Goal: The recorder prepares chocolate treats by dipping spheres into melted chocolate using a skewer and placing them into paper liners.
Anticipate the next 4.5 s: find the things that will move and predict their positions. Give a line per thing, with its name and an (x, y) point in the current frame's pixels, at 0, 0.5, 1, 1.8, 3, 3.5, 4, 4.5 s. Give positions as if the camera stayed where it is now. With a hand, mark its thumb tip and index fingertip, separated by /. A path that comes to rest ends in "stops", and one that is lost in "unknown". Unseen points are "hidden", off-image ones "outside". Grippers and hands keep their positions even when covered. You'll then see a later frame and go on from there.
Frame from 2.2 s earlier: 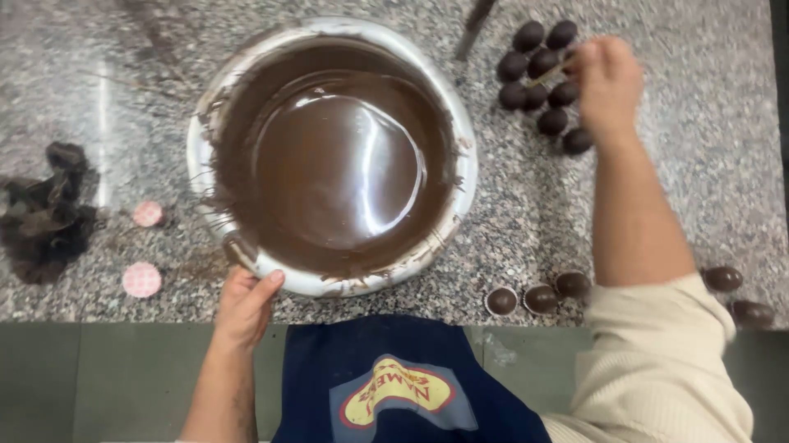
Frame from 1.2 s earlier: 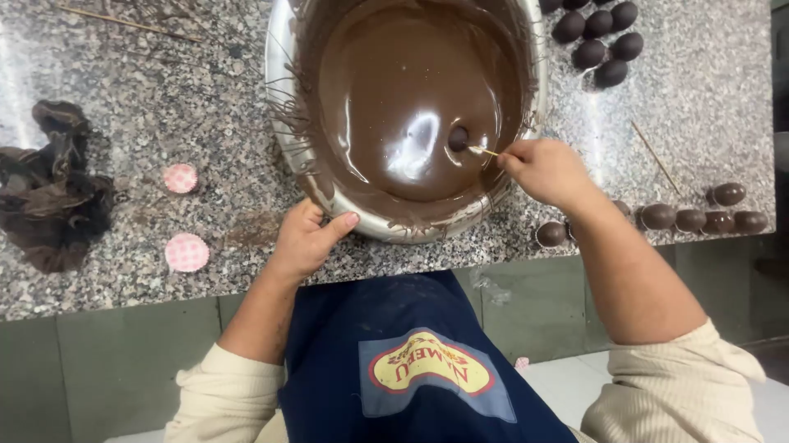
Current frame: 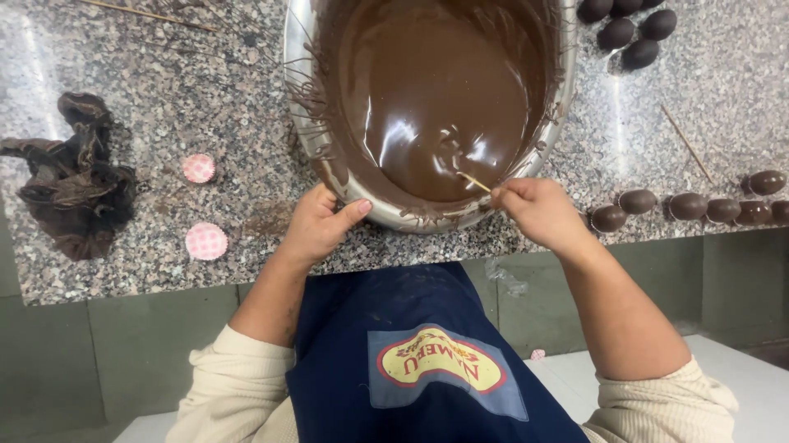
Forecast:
wooden dipping skewer: (481, 186) (521, 133) (532, 105) (566, 99) (549, 104) (549, 112) (556, 106) (546, 107)
chocolate sphere: (449, 161) (482, 74) (499, 36) (548, 19) (522, 34) (525, 42) (536, 34) (521, 38)
large steel bowl: (429, 84) (411, 84) (411, 74) stops
left hand: (366, 204)/(372, 191) (344, 188)/(350, 176) (320, 240)/(315, 226) (329, 244)/(316, 228) stops
right hand: (499, 193)/(500, 199) (533, 167)/(530, 160) (537, 132)/(543, 130) (570, 129)/(570, 128) (559, 138)/(561, 135) stops

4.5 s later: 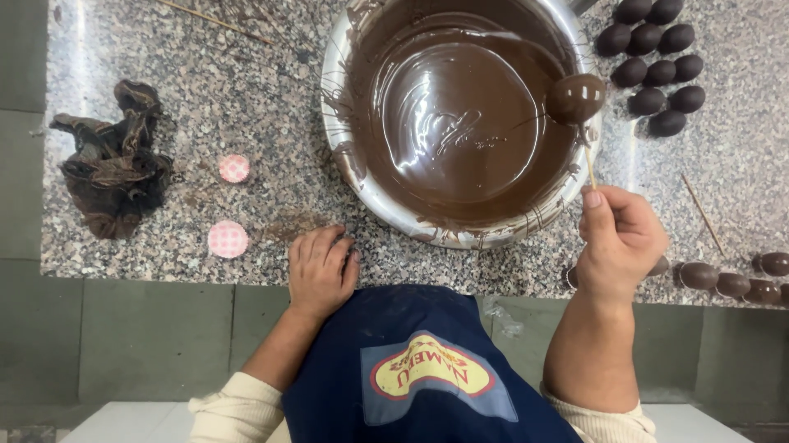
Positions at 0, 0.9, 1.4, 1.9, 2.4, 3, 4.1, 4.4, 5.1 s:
wooden dipping skewer: (589, 165) (584, 167) (574, 162) (574, 162) (570, 164) (582, 161) (566, 164) stops
chocolate sphere: (576, 98) (571, 104) (557, 104) (560, 102) (551, 108) (576, 97) (548, 108) (544, 111) (550, 111)
right hand: (594, 196)/(595, 194) (588, 194)/(590, 192) (582, 190)/(583, 188) stops

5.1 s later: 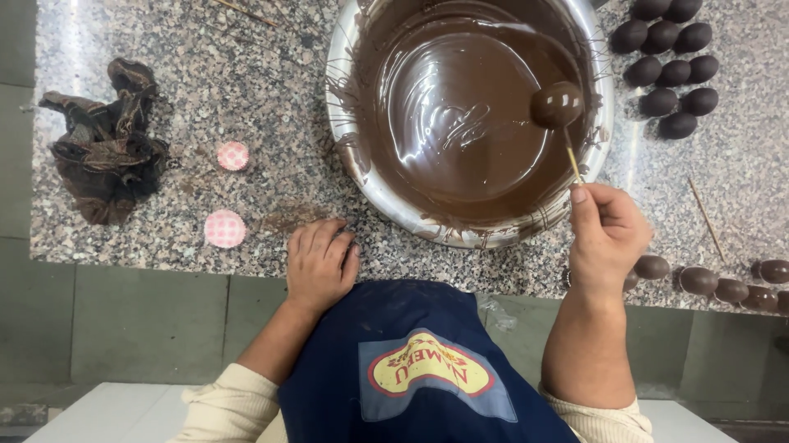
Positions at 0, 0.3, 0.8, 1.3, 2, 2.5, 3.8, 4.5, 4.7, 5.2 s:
wooden dipping skewer: (573, 161) (581, 160) (583, 160) (587, 160) (579, 160) (581, 160) (594, 171) (572, 170) stops
chocolate sphere: (557, 105) (572, 100) (574, 98) (582, 96) (567, 101) (569, 98) (587, 104) (559, 111) (564, 108) (556, 110)
right hand: (583, 190)/(584, 190) (580, 192)/(582, 189) (582, 189)/(585, 188) (586, 189)/(587, 190) (585, 189)/(586, 189) (586, 191)/(587, 189) (598, 201)/(594, 200) (583, 199)/(581, 197) stops

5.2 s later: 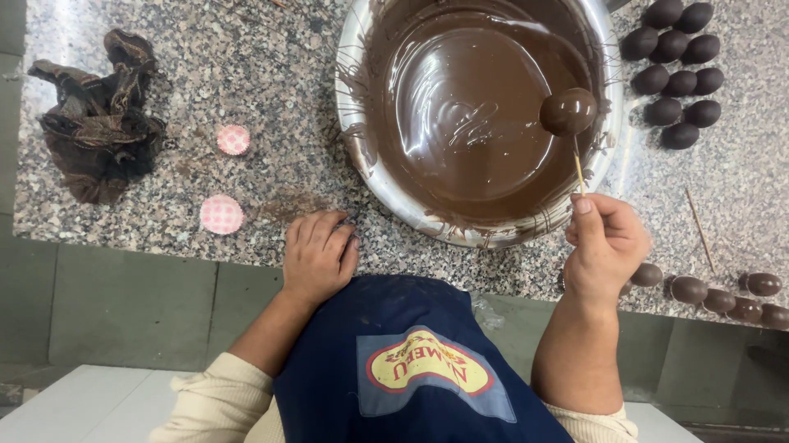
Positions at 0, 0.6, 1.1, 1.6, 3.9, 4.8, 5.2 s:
wooden dipping skewer: (579, 172) (580, 169) (589, 176) (586, 172) hidden (468, 218) (440, 219)
chocolate sphere: (568, 112) (571, 108) (586, 110) (583, 109) (583, 127) (423, 163) (395, 170)
pink checked paper liner: (222, 214) (222, 214) (222, 214) (222, 214) (296, 198) (373, 181) (375, 180)
left hand: (356, 239)/(350, 226) (356, 239)/(351, 225) (356, 239)/(350, 225) (355, 238)/(349, 224) (291, 187)/(286, 179) (306, 149)/(373, 138) (301, 145)/(375, 131)
right hand: (587, 202)/(585, 200) (587, 202)/(586, 201) (593, 204)/(589, 204) (590, 202)/(585, 200) (609, 217)/(602, 223) (486, 244)/(485, 238) (457, 242)/(456, 234)

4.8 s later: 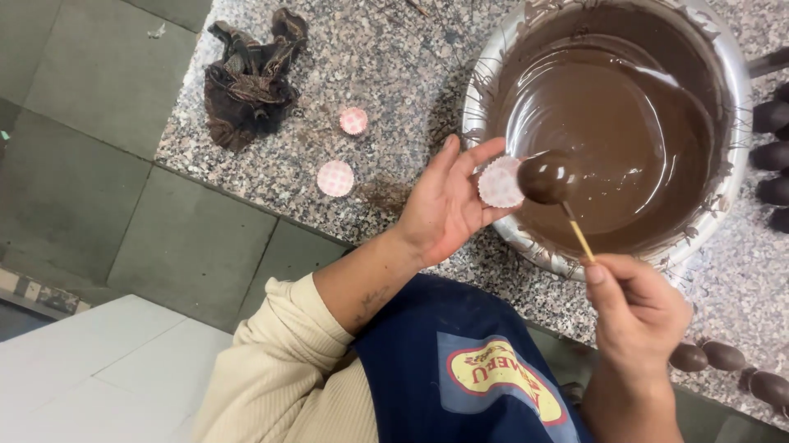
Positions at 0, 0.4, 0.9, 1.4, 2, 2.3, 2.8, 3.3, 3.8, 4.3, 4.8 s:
wooden dipping skewer: (582, 240) (550, 235) (544, 233) (565, 255) (748, 386) (772, 428) (741, 427) (725, 421) (727, 419) (725, 420) (710, 417)
chocolate sphere: (547, 177) (516, 178) (512, 181) (531, 196) (783, 331) outside (772, 387) (745, 382) stops
pink checked paper liner: (501, 182) (508, 180) (507, 179) (528, 195) (779, 332) outside (769, 385) (744, 382) stops
left hand: (448, 138)/(505, 143) (450, 132)/(513, 136) (450, 127)/(518, 134) (459, 135)/(524, 137) (507, 326)/(529, 313) (484, 289)/(501, 279) (481, 263)/(487, 235) (488, 270)/(497, 240) stops
right hand: (597, 269)/(596, 263) (564, 261)/(564, 253) (555, 259)/(558, 252) (578, 279)/(582, 275) (732, 404)/(732, 400) outside/(752, 442) outside/(728, 441) (718, 437)/(718, 436) (721, 437)/(721, 438) outside/(717, 439) (703, 442)/(698, 442)

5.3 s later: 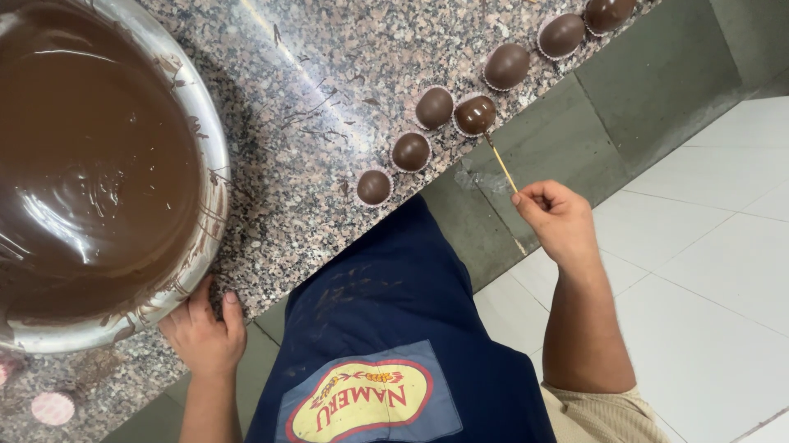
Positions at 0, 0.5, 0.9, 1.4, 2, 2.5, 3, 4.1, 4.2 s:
wooden dipping skewer: (504, 169) (503, 169) (506, 170) (508, 170) (511, 168) (517, 171) (553, 213) (216, 322) (215, 345)
left hand: (231, 295)/(207, 277) (233, 295)/(208, 278) (233, 296)/(209, 277) (233, 294)/(210, 276) (236, 294)/(211, 274) (235, 293)/(209, 271) (236, 299)/(222, 282) (262, 344)/(259, 310) (271, 335)/(263, 299)
right hand: (517, 197)/(518, 199) (517, 199)/(514, 200) (515, 202)/(519, 202) (520, 201)/(520, 203) (523, 203)/(528, 204) (531, 209)/(536, 212) (592, 262)/(601, 257) (307, 285)/(301, 289) (302, 297)/(296, 305)

